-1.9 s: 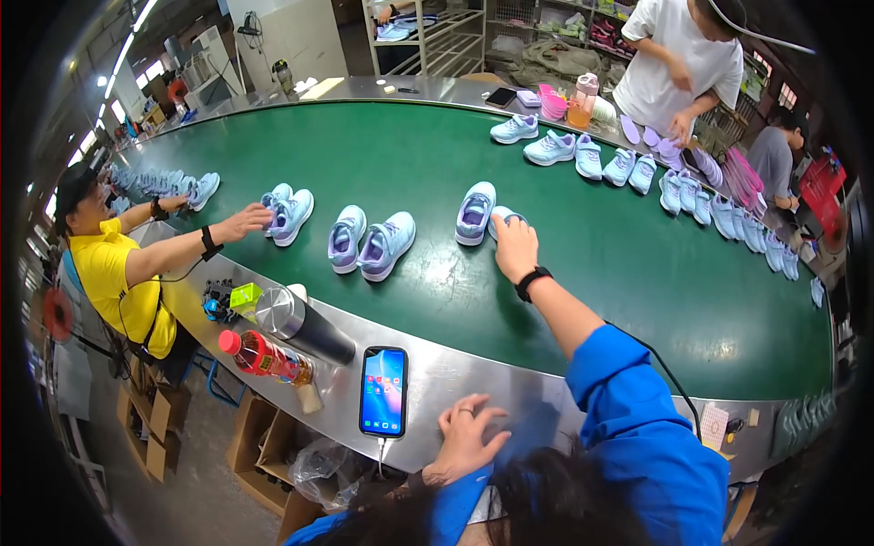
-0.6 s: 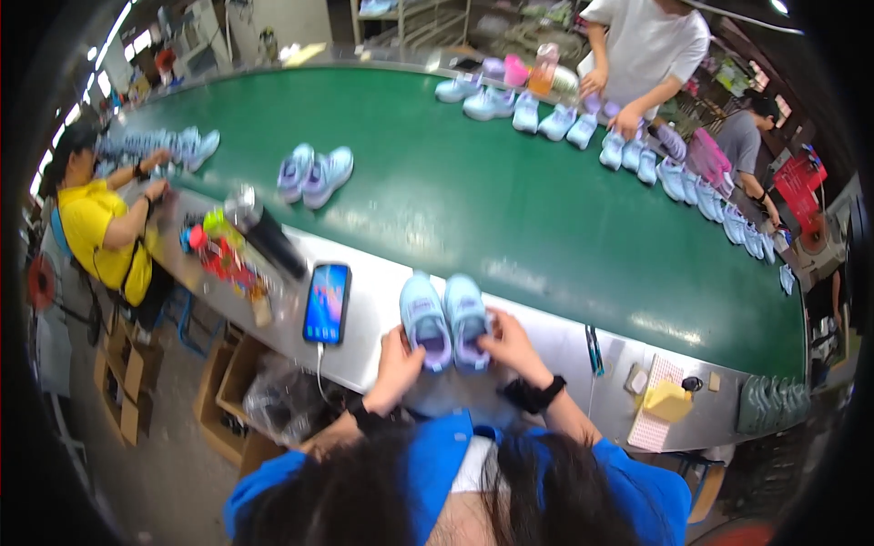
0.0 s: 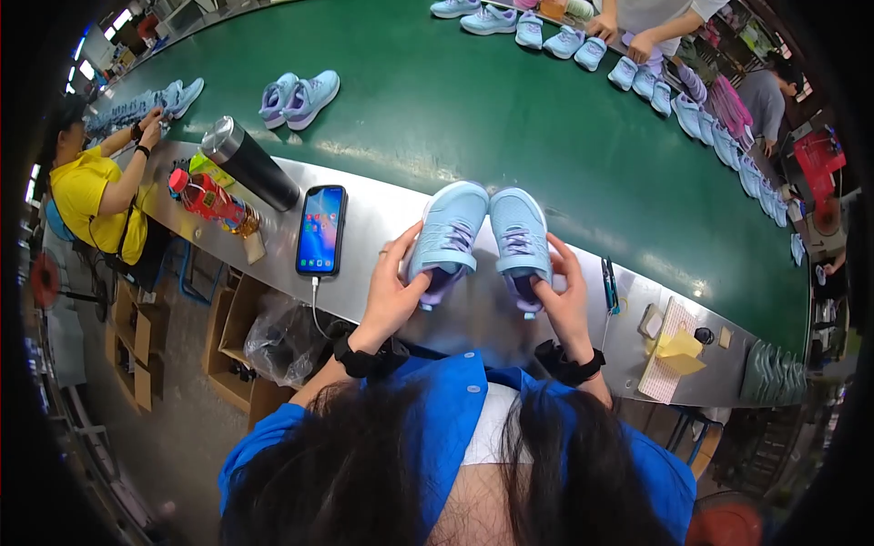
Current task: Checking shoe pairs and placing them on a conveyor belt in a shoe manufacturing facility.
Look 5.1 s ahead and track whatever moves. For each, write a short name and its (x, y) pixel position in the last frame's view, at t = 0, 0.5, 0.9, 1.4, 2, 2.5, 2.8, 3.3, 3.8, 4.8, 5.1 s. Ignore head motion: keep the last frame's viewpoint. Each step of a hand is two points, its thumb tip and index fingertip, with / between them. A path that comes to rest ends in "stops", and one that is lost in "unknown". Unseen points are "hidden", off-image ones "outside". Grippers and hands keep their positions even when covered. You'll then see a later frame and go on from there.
light blue sneaker: (448, 243) (452, 255) (458, 256) (481, 244) (487, 254) (459, 241) (458, 240) (387, 142) (315, 89) stops
light blue sneaker: (520, 246) (520, 257) (524, 270) (524, 270) (524, 270) (524, 270) (524, 270) (431, 146) (359, 92) stops
teal and black thread snips: (610, 285) (610, 285) (610, 285) (582, 254) (576, 257) (609, 232) (615, 277) (626, 285) (635, 292) stops
left hand: (425, 276)/(421, 226) (435, 284)/(436, 241) (453, 272)/(438, 248) (466, 286)/(454, 231) (471, 294)/(471, 237) (459, 277)/(448, 230) (502, 336)/(506, 289) (420, 192)/(413, 158) (526, 133)/(523, 138) (526, 138)/(521, 137) (517, 143)/(512, 132)
right hand: (535, 282)/(540, 245) (529, 289)/(547, 252) (581, 276)/(593, 259) (587, 261)/(583, 262) (561, 266)/(573, 256) (609, 242)/(597, 253) (614, 278)/(619, 287) (565, 230)/(584, 206) (489, 72)/(486, 55) (577, 221)/(579, 189) (574, 310)/(583, 268)

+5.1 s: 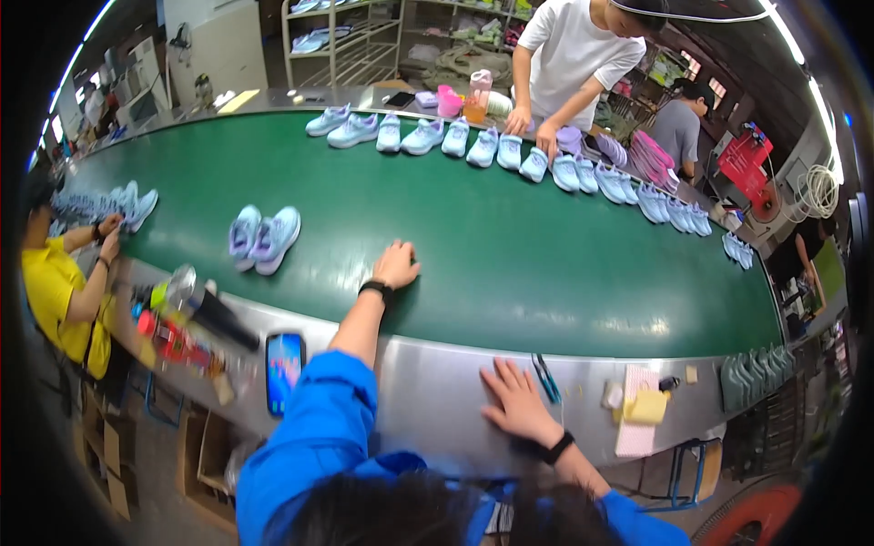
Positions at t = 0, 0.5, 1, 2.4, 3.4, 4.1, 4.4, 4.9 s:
light blue sneaker: (328, 121) (328, 121) (328, 121) (328, 121) (318, 108) (349, 128) (452, 198) (432, 190)
light blue sneaker: (354, 131) (354, 131) (354, 131) (354, 131) (346, 125) (375, 148) (421, 212) (391, 209)
light blue sneaker: (389, 134) (389, 134) (389, 134) (389, 134) (389, 134) (460, 218) (539, 234) (521, 229)
light blue sneaker: (423, 136) (423, 136) (423, 136) (423, 136) (405, 134) (489, 226) (555, 209) (530, 209)
light blue sneaker: (455, 138) (455, 138) (455, 138) (455, 138) (455, 138) (455, 138) (455, 138) (435, 112)
light blue sneaker: (482, 147) (482, 147) (482, 147) (482, 147) (482, 147) (482, 147) (482, 147) (453, 140)
light blue sneaker: (534, 165) (534, 165) (534, 165) (534, 165) (534, 165) (534, 165) (534, 165) (507, 167)
left hand: (413, 267)/(408, 257) (426, 360)/(419, 325) (432, 367)/(423, 331) (416, 268)/(402, 249) (338, 134)/(337, 116) (360, 156)/(368, 152) (411, 222)/(416, 222) (446, 141)/(459, 113)
right hand: (482, 409)/(483, 370) (490, 390)/(489, 355) (497, 394)/(498, 362) (520, 347)/(522, 312) (387, 128)/(389, 116) (483, 235)/(488, 224) (556, 238)/(556, 248) (501, 149)/(504, 131)

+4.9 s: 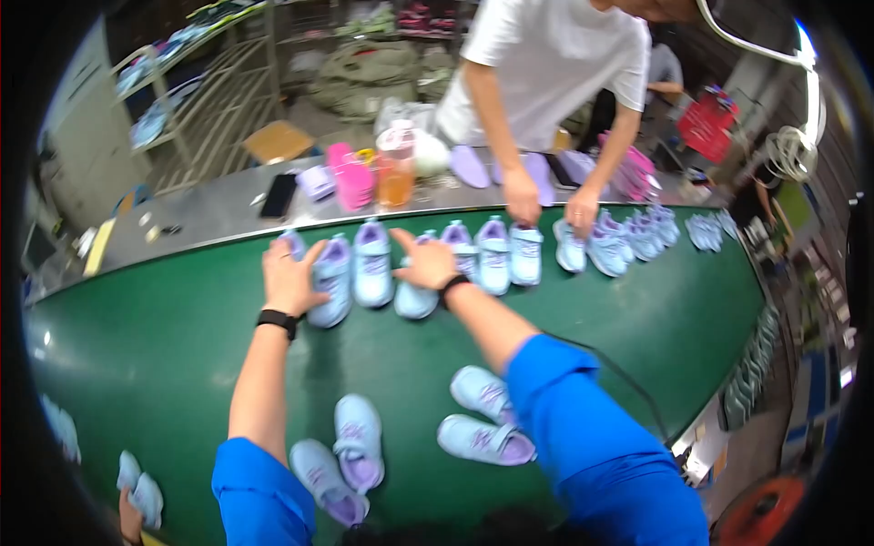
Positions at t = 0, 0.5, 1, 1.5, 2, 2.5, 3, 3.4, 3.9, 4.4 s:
light blue sneaker: (287, 259) (271, 285) (380, 420) (482, 487) (469, 496) (578, 494) outside outside outside (174, 519)
light blue sneaker: (329, 281) (305, 286) (449, 449) (527, 477) (530, 482) (627, 483) outside outside outside (198, 514)
light blue sneaker: (373, 263) (395, 284) (610, 399) (592, 412) stops
light blue sneaker: (417, 283) (424, 303) (564, 416) (557, 437) stops
left hand: (320, 304)/(320, 249) (297, 314)/(285, 289) (398, 453)/(422, 434) (498, 505)/(496, 501) (480, 516)/(475, 506) (579, 530)/(559, 506) outside outside outside (265, 524)/(235, 515)
right hand: (399, 275)/(396, 238) (431, 307)/(432, 284) (607, 396)/(602, 395) (525, 504)/(529, 470) (537, 498)/(524, 485) (630, 497)/(627, 472) outside/(622, 530) outside outside/(526, 539) (423, 486)/(415, 471)

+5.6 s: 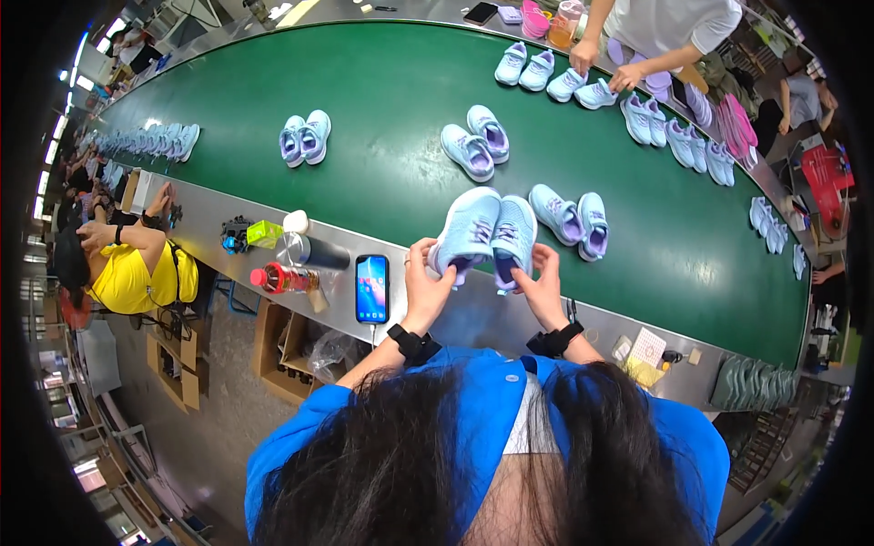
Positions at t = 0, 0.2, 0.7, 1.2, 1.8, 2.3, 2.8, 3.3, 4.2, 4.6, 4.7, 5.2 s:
light blue sneaker: (513, 242) (489, 286) (484, 282) (361, 137) stops
light blue sneaker: (466, 235) (458, 274) (452, 264) (335, 130) stops
light blue sneaker: (467, 152) (467, 152) (467, 152) (467, 152) (471, 187) (491, 251) (473, 285) (428, 233) (343, 143) stops
light blue sneaker: (488, 132) (488, 132) (488, 132) (488, 132) (507, 179) (549, 263) (506, 294) (463, 248) (374, 142) stops
light blue sneaker: (591, 225) (591, 225) (591, 225) (591, 225) (591, 225) (591, 225) (591, 225) (559, 216) (525, 303) (524, 298) (528, 298) (538, 305)
light blue sneaker: (556, 214) (556, 214) (556, 214) (556, 214) (556, 214) (556, 214) (556, 214) (522, 210) (494, 282) (495, 295) (497, 306) (495, 291)
left hand: (451, 266)/(435, 243) (455, 301)/(443, 278) (466, 312)/(459, 292) (438, 168)/(421, 163) (470, 212)/(472, 193) (471, 285)/(463, 248) (487, 352)/(492, 320) (451, 285)/(445, 266) (485, 311)/(471, 288) (485, 324)/(484, 302) (487, 335)/(492, 314) (482, 329)/(472, 292)
right hand: (516, 269)/(534, 247) (497, 312)/(500, 294) (515, 309)/(514, 300) (503, 185)/(511, 176) (520, 196)/(512, 189) (551, 296)/(573, 271) (527, 317)/(528, 290) (546, 246)/(537, 226) (534, 319)/(550, 305) (529, 327)/(537, 304) (535, 328)/(538, 310) (552, 338)/(558, 315)

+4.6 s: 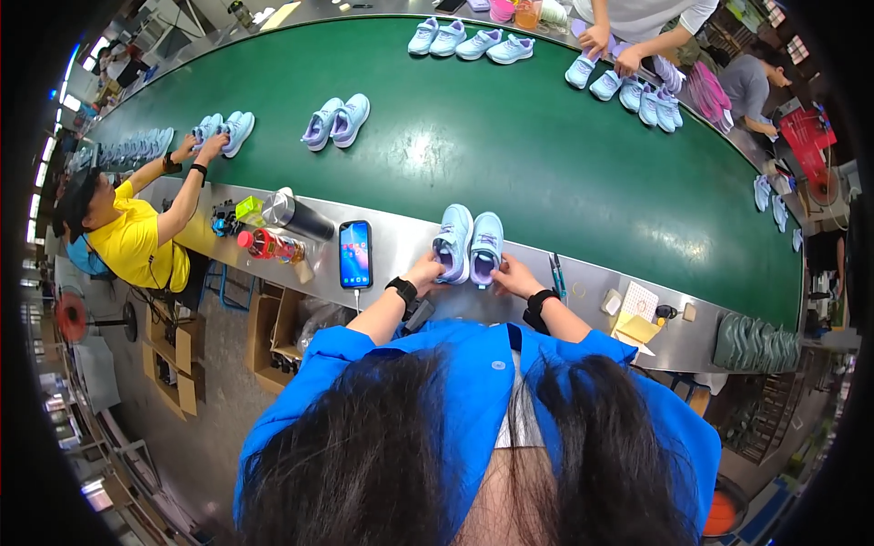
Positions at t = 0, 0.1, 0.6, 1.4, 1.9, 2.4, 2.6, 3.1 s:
light blue sneaker: (486, 248) (490, 249) (495, 247) (470, 252) (411, 172) (361, 138) stops
light blue sneaker: (453, 243) (454, 251) (445, 227) (435, 250) (381, 172) (327, 139) stops
light blue sneaker: (423, 37) (423, 37) (423, 37) (423, 37) (423, 37) (423, 37) (407, 14) (409, 17)
light blue sneaker: (448, 38) (448, 38) (448, 38) (448, 38) (448, 38) (448, 38) (431, 13) (433, 18)
light blue sneaker: (478, 45) (478, 45) (478, 45) (478, 45) (478, 45) (478, 45) (478, 45) (457, 15)
light blue sneaker: (511, 51) (511, 51) (511, 51) (511, 51) (511, 51) (511, 51) (477, 29) (470, 34)
left hand: (445, 270)/(445, 251) (446, 278)/(452, 260) (436, 266)/(423, 229) (455, 312)/(462, 281) (413, 204)/(397, 186) (411, 67)/(411, 51) (433, 46)/(439, 26) (430, 52)/(423, 28)
right hand: (490, 270)/(498, 251) (496, 271)/(500, 257) (507, 272)/(512, 249) (480, 280)/(482, 267) (494, 253)/(494, 255) (503, 94)/(505, 78) (496, 50)/(499, 35) (465, 52)/(467, 44)

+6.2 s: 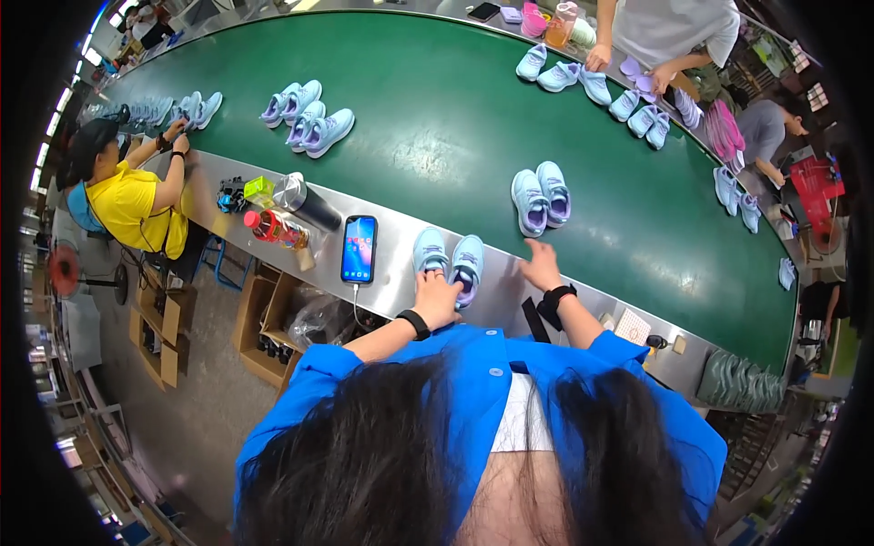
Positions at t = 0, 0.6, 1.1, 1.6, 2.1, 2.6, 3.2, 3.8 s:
light blue sneaker: (430, 259) (336, 136) stops
light blue sneaker: (466, 269) (363, 143) stops
light blue sneaker: (529, 202) (524, 205) (470, 285) (461, 275) (452, 245) (380, 146) (389, 127) (389, 127)
light blue sneaker: (553, 192) (549, 192) (503, 275) (510, 285) (499, 254) (420, 162) hidden hidden
light blue sneaker: (531, 63) (531, 63) (531, 63) (531, 63) (531, 63) (531, 63) (515, 45) (509, 55)
light blue sneaker: (559, 76) (559, 76) (559, 76) (559, 76) (559, 76) (559, 76) (545, 58) (532, 63)
light blue sneaker: (595, 86) (595, 86) (595, 86) (595, 86) (595, 86) (595, 86) (579, 68) (578, 75)
light blue sneaker: (624, 105) (624, 105) (624, 105) (624, 105) (624, 105) (624, 105) (608, 88) (594, 85)
left hand: (459, 317)/(456, 291) (417, 216)/(403, 191) (466, 297)/(451, 281) (459, 299)/(469, 278) (431, 272)/(429, 233) (383, 175)/(362, 163) (528, 81)/(539, 59) (522, 82)/(519, 66)
right hand: (521, 264)/(527, 239) (536, 241)/(532, 227) (510, 282)/(517, 271) (516, 304)/(514, 294) (509, 282)/(523, 254) (447, 191)/(458, 181) (581, 101)/(593, 82) (579, 104)/(584, 88)

